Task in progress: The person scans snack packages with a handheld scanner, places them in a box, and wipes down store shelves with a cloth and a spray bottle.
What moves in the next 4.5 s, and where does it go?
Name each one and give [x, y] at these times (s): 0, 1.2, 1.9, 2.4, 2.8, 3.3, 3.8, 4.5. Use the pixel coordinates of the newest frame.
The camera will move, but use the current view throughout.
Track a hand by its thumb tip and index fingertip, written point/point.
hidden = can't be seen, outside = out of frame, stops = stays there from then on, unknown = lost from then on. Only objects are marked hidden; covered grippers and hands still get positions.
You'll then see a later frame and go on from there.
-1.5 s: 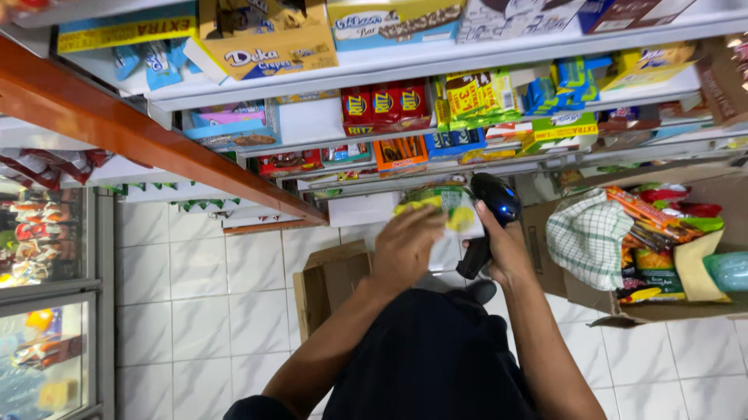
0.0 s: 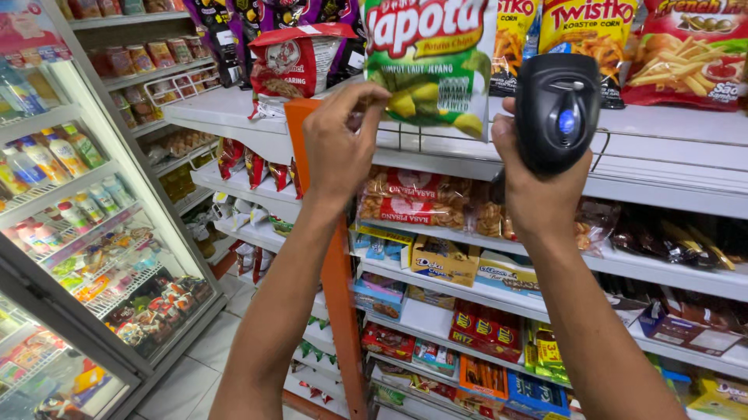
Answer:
black handheld barcode scanner: [556, 114] [475, 145] [728, 298] outside outside outside outside outside
green Japota chips bag: [429, 58] [425, 59] [485, 111] hidden hidden hidden hidden hidden
left hand: [382, 102]/[381, 93] [443, 87]/[437, 91] [603, 254]/[612, 253] outside outside outside outside outside
right hand: [498, 128]/[513, 107] [452, 167]/[475, 118] [672, 298]/[684, 266] outside outside outside outside outside

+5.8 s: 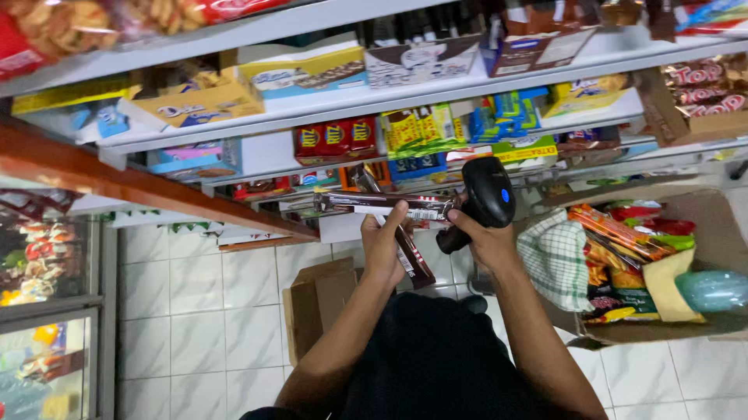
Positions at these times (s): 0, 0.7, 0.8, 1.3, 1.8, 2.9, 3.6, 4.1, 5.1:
black handheld barcode scanner: [486, 196] [382, 237] [368, 248] [377, 246] [401, 230] [465, 233] [519, 224] [633, 67] outside
brown Selamat wafer bar: [386, 207] [290, 208] [294, 209] [291, 221] [303, 223] [349, 218] [454, 194] [516, 29] outside
brown Selamat wafer bar: [400, 239] [312, 233] [315, 236] [303, 233] [328, 228] [353, 228] [426, 219] [409, 145] [395, 118]
left hand: [404, 203]/[398, 210] [298, 205]/[305, 201] [303, 207]/[312, 202] [302, 217]/[300, 201] [315, 211]/[333, 213] [378, 224]/[377, 204] [442, 215]/[445, 203] [429, 155]/[433, 123] [424, 125]/[420, 69]
right hand: [453, 216]/[464, 195] [360, 261]/[367, 252] [350, 273]/[359, 263] [348, 269]/[358, 255] [367, 243]/[378, 234] [432, 234]/[443, 228] [453, 250]/[484, 215] [520, 120]/[591, 27] [485, 3]/outside

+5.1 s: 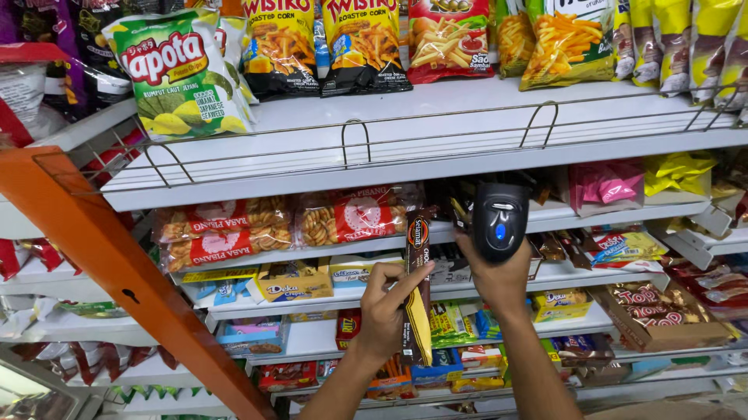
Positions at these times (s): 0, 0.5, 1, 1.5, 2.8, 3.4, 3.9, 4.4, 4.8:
black handheld barcode scanner: [499, 219] [502, 232] [520, 304] [536, 240] [612, 375] outside outside outside outside
brown Selamat wafer bar: [460, 208] [467, 192] [467, 192] [467, 192] hidden hidden hidden hidden hidden
brown Selamat wafer bar: [417, 286] [414, 279] [454, 270] [474, 231] hidden hidden hidden hidden hidden
bunch of orange snack bars: outside outside outside outside outside outside outside outside [691, 412]
left hand: [433, 291]/[430, 261] [429, 288]/[425, 256] [467, 286]/[464, 251] [467, 263]/[465, 226] [575, 362]/[584, 342] outside outside outside outside/[653, 416]
right hand: [457, 235]/[473, 220] [461, 233]/[468, 224] [489, 325]/[493, 291] [498, 251]/[506, 228] [580, 370]/[589, 361] outside outside outside outside

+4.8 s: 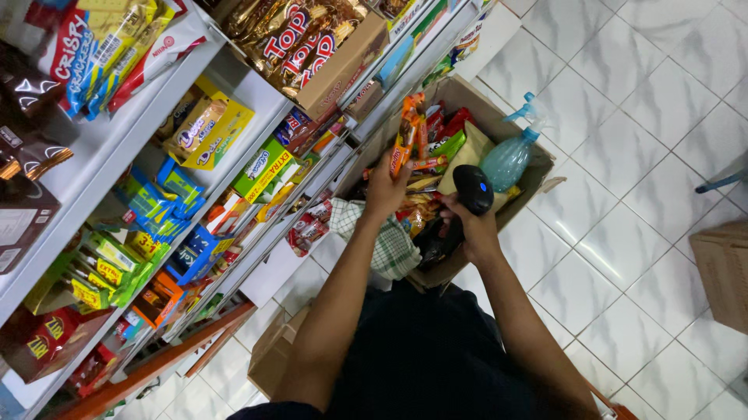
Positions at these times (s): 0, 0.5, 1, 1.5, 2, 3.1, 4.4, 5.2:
black handheld barcode scanner: [472, 191] [491, 173] [506, 174] [433, 183] [336, 217] [248, 318] [257, 338] [229, 343]
bunch of orange snack bars: [408, 138] [408, 174] [384, 195] [347, 245] [242, 313] [149, 400] outside outside
single orange snack bar: hidden [452, 142] [507, 150] [382, 160] stops
left hand: [411, 162]/[401, 146] [416, 186]/[424, 176] [392, 222]/[388, 205] [374, 257]/[376, 240] [310, 292]/[308, 271] [239, 346]/[228, 321] [167, 351]/[165, 336] [193, 348]/[187, 336]
right hand: [448, 201]/[448, 199] [458, 177]/[474, 168] [507, 172]/[487, 159] [407, 207]/[414, 186] [309, 245]/[316, 217] [262, 352]/[259, 316] [246, 369]/[249, 352] [215, 372]/[221, 359]

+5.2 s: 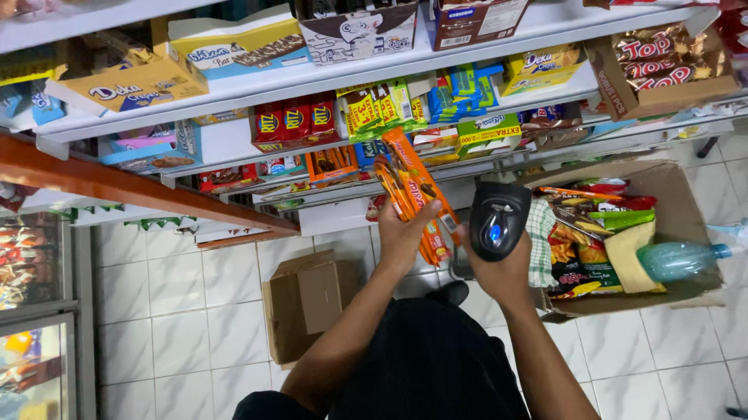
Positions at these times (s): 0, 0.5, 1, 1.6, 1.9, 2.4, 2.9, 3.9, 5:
black handheld barcode scanner: [498, 220] [464, 222] [460, 228] [491, 245] [499, 242] [428, 247] [374, 210] [375, 251] [399, 233]
bunch of orange snack bars: [415, 192] [414, 197] [406, 205] [427, 196] [431, 206] [372, 240] [318, 259] [326, 246] [307, 275]
left hand: [435, 204]/[424, 193] [428, 211]/[423, 197] [416, 220]/[411, 202] [449, 203]/[437, 186] [444, 218]/[431, 198] [380, 239]/[366, 225] [328, 242]/[321, 233] [316, 245]/[327, 233] [313, 268]/[324, 252]
right hand: [457, 233]/[467, 228] [429, 248]/[442, 227] [433, 246]/[441, 229] [451, 261]/[466, 242] [461, 256]/[471, 244] [407, 263]/[410, 254] [351, 210]/[356, 204] [351, 272]/[358, 258] [376, 259]/[379, 230]

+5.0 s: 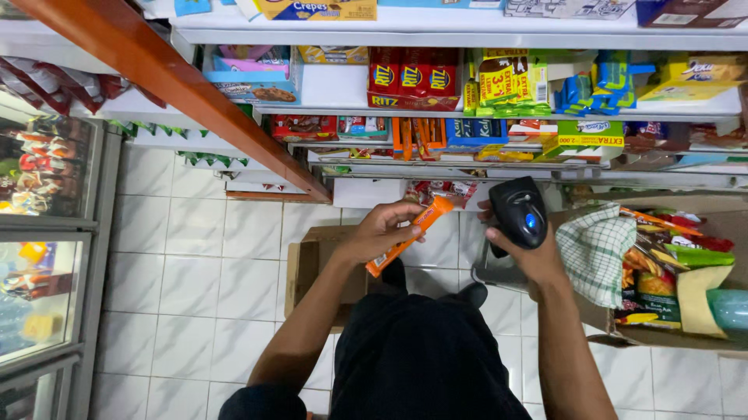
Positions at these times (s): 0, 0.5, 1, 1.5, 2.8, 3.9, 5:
black handheld barcode scanner: [518, 213] [505, 187] [451, 187] [416, 175] [429, 185] [415, 227] [477, 205]
bunch of orange snack bars: [410, 236] [436, 203] [406, 172] [371, 174] [392, 208] [355, 180] [446, 178]
left hand: [421, 230]/[431, 217] [438, 200]/[437, 179] [402, 156]/[391, 136] [393, 181]/[396, 174] [396, 210]/[392, 198] [354, 181]/[347, 172] [424, 198]/[422, 180]
right hand: [487, 234]/[493, 207] [467, 204]/[482, 176] [420, 218]/[432, 191] [397, 210]/[401, 177] [401, 210]/[411, 191] [391, 246]/[396, 249] [453, 213]/[458, 205]

